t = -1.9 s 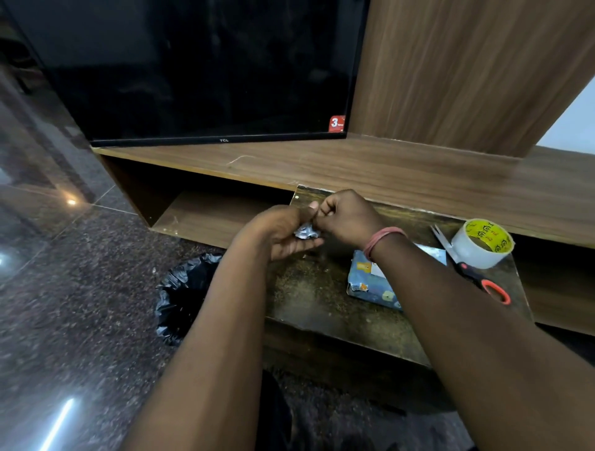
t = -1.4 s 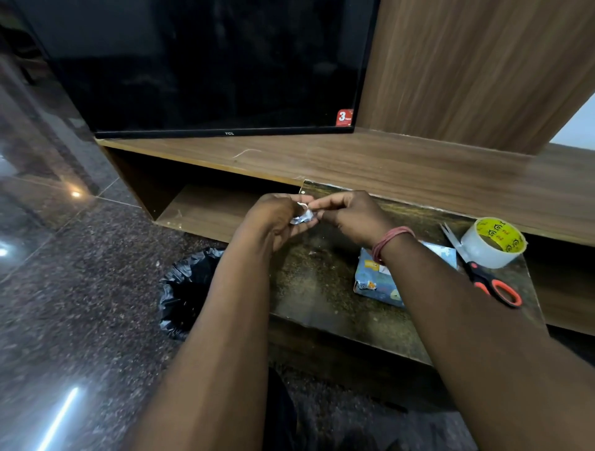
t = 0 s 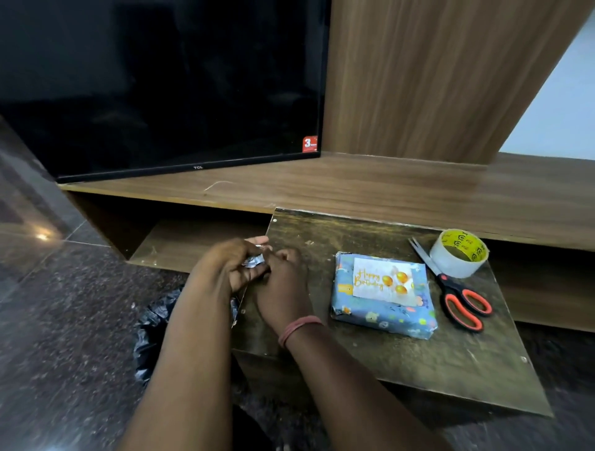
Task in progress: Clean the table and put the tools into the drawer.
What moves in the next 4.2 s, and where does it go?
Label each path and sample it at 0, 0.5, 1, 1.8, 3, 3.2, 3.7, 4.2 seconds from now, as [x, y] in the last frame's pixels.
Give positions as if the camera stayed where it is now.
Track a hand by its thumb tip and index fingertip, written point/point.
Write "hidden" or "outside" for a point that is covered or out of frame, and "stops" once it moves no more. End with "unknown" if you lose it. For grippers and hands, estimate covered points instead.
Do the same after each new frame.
crumpled wrapping paper scraps: [253, 260] [298, 262] [316, 296] [284, 294] [188, 333] [185, 344] hidden hidden
left hand: [259, 256]/[270, 243] [300, 252]/[308, 246] [320, 280]/[323, 277] [291, 295]/[296, 274] [165, 344]/[171, 349] unknown
right hand: [267, 278]/[257, 258] [336, 257]/[335, 230] [410, 310]/[451, 296] [294, 297]/[296, 272] [192, 333]/[199, 335] [192, 339]/[195, 335] [174, 310]/[159, 312] [289, 273]/[275, 275]

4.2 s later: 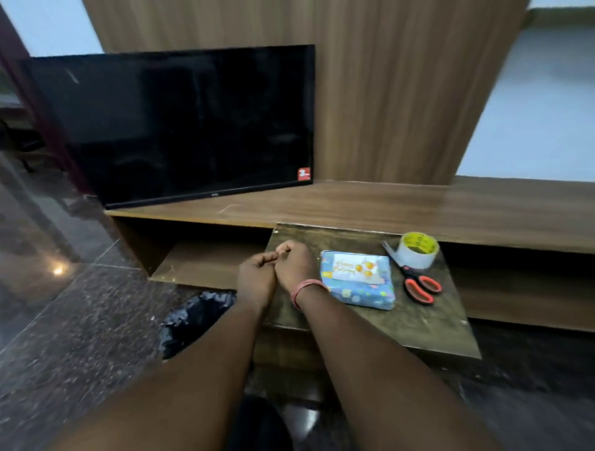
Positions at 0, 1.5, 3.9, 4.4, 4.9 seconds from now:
orange and black scissors: [409, 273] [408, 287] hidden [383, 356] [383, 356]
dark wooden cabinet door: [302, 353] [328, 368] [307, 435] stops
left hand: [282, 264]/[285, 260] [442, 376]/[442, 374] unknown
right hand: [282, 257]/[272, 259] [415, 295]/[419, 288] unknown

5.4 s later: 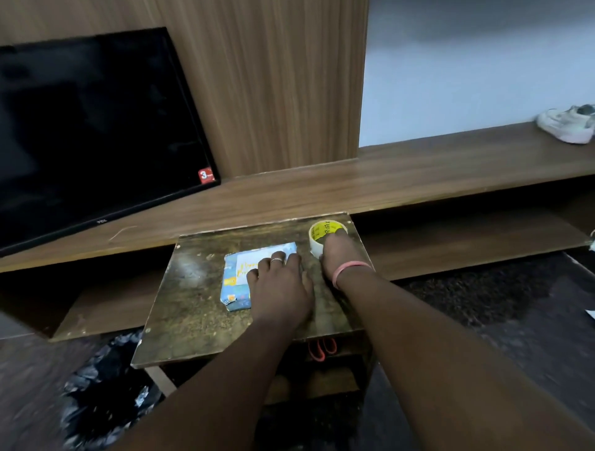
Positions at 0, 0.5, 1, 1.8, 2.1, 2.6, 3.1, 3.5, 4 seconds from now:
tape roll with yellow core: [326, 237] [338, 321] [325, 375] hidden hidden [283, 359] [283, 359] hidden hidden
dark wooden cabinet door: [164, 384] [164, 384] [164, 384] [164, 384] [164, 384] outside outside [277, 432] [264, 407]
left hand: [304, 271]/[296, 259] [303, 361]/[304, 353] [289, 421]/[289, 416] [276, 393]/[276, 386] [276, 395]/[277, 390] [296, 398]/[299, 404] [302, 431]/[303, 422] [290, 432]/[296, 372] [283, 341]/[288, 332]
right hand: [328, 251]/[327, 244] [335, 355]/[333, 335] [321, 406]/[323, 394] [290, 352]/[291, 338] [282, 359]/[281, 342] [320, 428]/[303, 445] [343, 442]/[332, 439] [336, 386]/[326, 348] [324, 355]/[321, 354]

